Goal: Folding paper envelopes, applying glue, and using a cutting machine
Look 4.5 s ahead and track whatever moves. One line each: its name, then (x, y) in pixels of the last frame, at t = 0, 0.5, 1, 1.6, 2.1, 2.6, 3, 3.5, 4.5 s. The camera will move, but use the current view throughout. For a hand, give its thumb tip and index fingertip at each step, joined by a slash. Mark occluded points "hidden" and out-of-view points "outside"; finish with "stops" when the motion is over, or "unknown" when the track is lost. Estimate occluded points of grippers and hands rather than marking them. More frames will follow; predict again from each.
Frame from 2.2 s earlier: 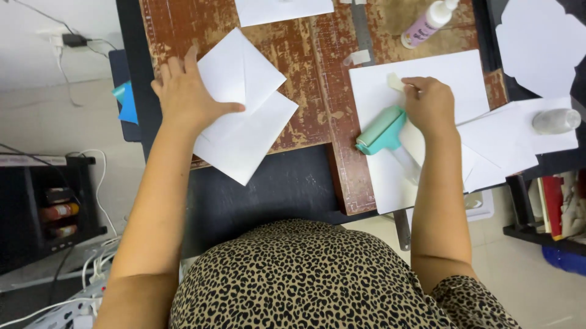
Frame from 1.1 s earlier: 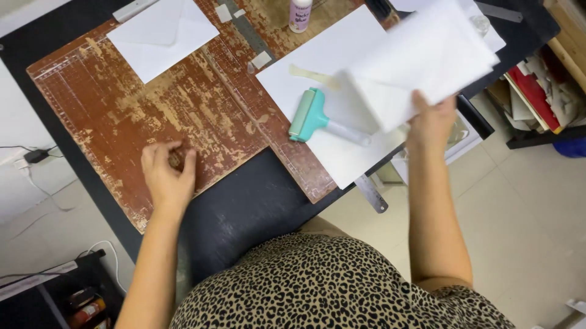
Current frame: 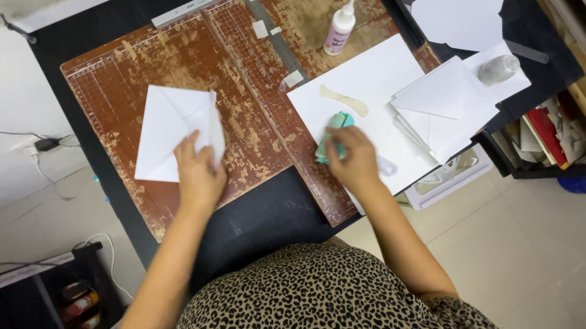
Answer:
white paper envelope: (179, 133) (190, 152) (195, 149) (192, 146) stops
tacky glue bottle: (340, 31) (340, 31) (340, 31) (289, 32) (211, 46) (196, 69) stops
left hand: (213, 163)/(211, 160) (223, 170)/(213, 154) (229, 164)/(214, 127) (236, 144)/(222, 115) (233, 140)/(215, 111) stops
right hand: (325, 142)/(324, 134) (237, 163)/(225, 139) (331, 46)/(353, 28) (290, 49)/(292, 20) (205, 48)/(209, 38) (191, 76)/(195, 63) (187, 77)/(193, 69) stops

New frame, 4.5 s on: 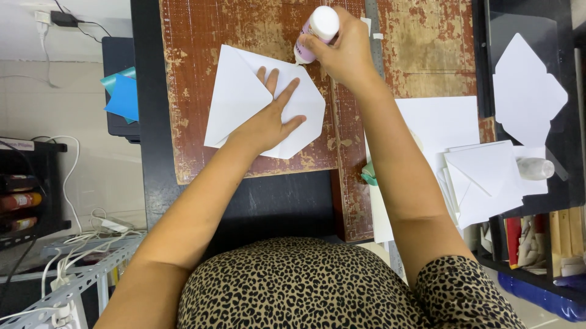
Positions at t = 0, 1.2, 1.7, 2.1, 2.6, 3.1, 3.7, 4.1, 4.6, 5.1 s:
tacky glue bottle: (316, 34) (327, 40) (338, 56) (347, 69) (357, 81) (310, 142) (304, 148) (312, 146) (328, 137) (341, 125)
right hand: (303, 37)/(312, 28) (314, 42)/(323, 35) (323, 58)/(333, 51) (332, 71)/(344, 62) (342, 81)/(353, 73) (294, 147)/(307, 135) (286, 154)/(297, 140) (294, 152)/(305, 140) (308, 141)/(323, 129) (321, 128)/(337, 120)

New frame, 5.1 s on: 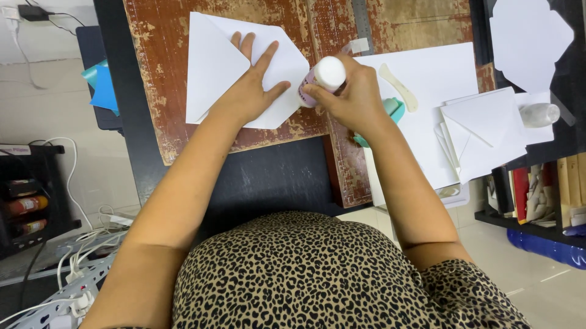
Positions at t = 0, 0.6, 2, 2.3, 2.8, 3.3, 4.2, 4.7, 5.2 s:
white paper envelope: (242, 71) (241, 71) (241, 70) (239, 71) (237, 74) (238, 74) (228, 72) stops
tacky glue bottle: (321, 80) (326, 76) (418, 27) outside outside (428, 3) stops
left hand: (288, 83)/(276, 44) (288, 82)/(275, 43) (261, 67)/(267, 46) (240, 63)/(241, 42) (223, 71)/(234, 45) (227, 68)/(236, 49) (248, 82)/(245, 49) (243, 80)/(235, 42) (254, 88)/(242, 50)
right hand: (303, 88)/(319, 78) (309, 83)/(323, 71) (439, 7)/(422, 16) (435, 12)/outside outside (322, 74)/(317, 67) (247, 67)/(253, 27) (225, 126)/(226, 78) (250, 173)/(251, 126)

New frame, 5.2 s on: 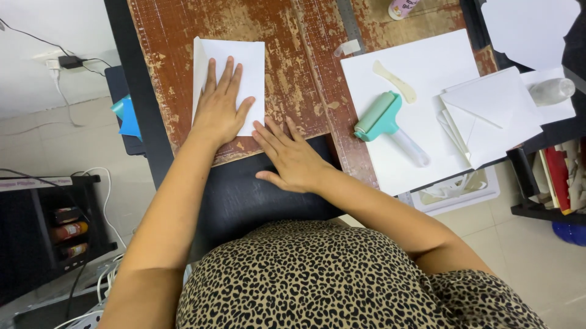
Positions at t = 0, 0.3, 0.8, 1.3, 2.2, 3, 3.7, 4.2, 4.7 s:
cream bone folder: (395, 81) (395, 81) (398, 57) (239, 76) (239, 88) (270, 141) (237, 56) (249, 45) (280, 35)
left hand: (252, 97)/(239, 65) (273, 126)/(240, 70) (252, 105)/(234, 83) (244, 108)/(235, 85) (250, 117)/(222, 87) (234, 108)/(229, 92) (253, 123)/(233, 80) stops
right hand: (256, 175)/(253, 131) (306, 140)/(306, 110) (402, 66)/(406, 58) (245, 99)/(238, 78) (253, 101)/(242, 90) (285, 154)/(269, 143) (236, 58)/(230, 55) (247, 51)/(239, 49) (284, 37)/(274, 34)

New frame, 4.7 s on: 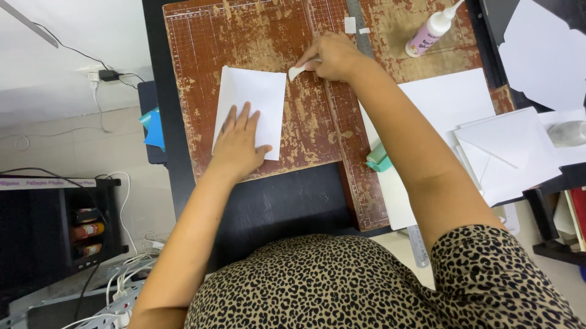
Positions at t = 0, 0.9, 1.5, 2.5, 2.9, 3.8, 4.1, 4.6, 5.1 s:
white paper envelope: (251, 112) (251, 115) (244, 114) (509, 143) (515, 157) hidden hidden hidden hidden
loose stack of white envelopes: (469, 168) (469, 168) (469, 168) (469, 168) (475, 156) (489, 148) (495, 146) (487, 149) (474, 141)
cream bone folder: (302, 69) (290, 125) (302, 129) (314, 140) stops
left hand: (270, 146)/(257, 110) (264, 117)/(251, 89) (252, 118)/(213, 90) (508, 138)/(503, 102) (503, 160)/(493, 119) (520, 175)/(506, 142) (530, 177)/(526, 138) (531, 180)/(513, 139) (499, 168)/(493, 149)
right hand: (306, 71)/(297, 68) (293, 137)/(286, 123) (307, 153)/(303, 124) (544, 199)/(538, 190) (534, 169)/(524, 166) (585, 176)/outside (532, 184)/outside outside (541, 161)/(548, 160)

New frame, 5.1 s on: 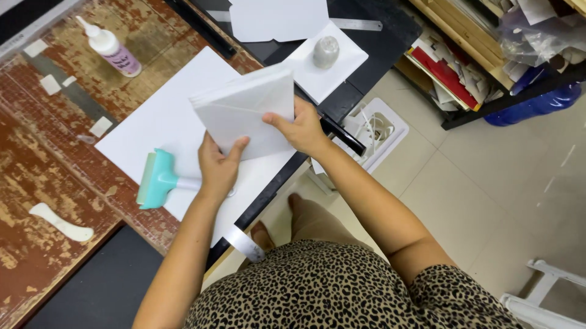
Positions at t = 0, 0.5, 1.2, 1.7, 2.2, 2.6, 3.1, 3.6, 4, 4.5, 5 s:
loose stack of white envelopes: (247, 113) (265, 60) (303, 80) (319, 85) (357, 92) (269, 102) (244, 127) (236, 123) (227, 132) (233, 136) (230, 143)
gray stone paperweight: (326, 52) (329, 52) (390, 35) stops
left hand: (247, 138)/(227, 126) (275, 52)/(265, 34) (312, 51)/(304, 46) (339, 61)/(316, 38) (374, 82)/(348, 59) (288, 101)/(255, 82) (263, 136)/(226, 127) (256, 133)/(229, 124) (245, 132)/(174, 116) (240, 117)/(220, 96) (232, 122)/(206, 100)
right hand: (259, 115)/(269, 109) (322, 66)/(332, 29) (383, 47)/(398, 15) (371, 85)/(380, 87) (381, 84)/(391, 77) (304, 92)/(300, 71) (264, 128)/(256, 106) (249, 139)/(250, 108) (243, 120)/(250, 94) (238, 110)/(240, 72) (221, 111)/(216, 79)

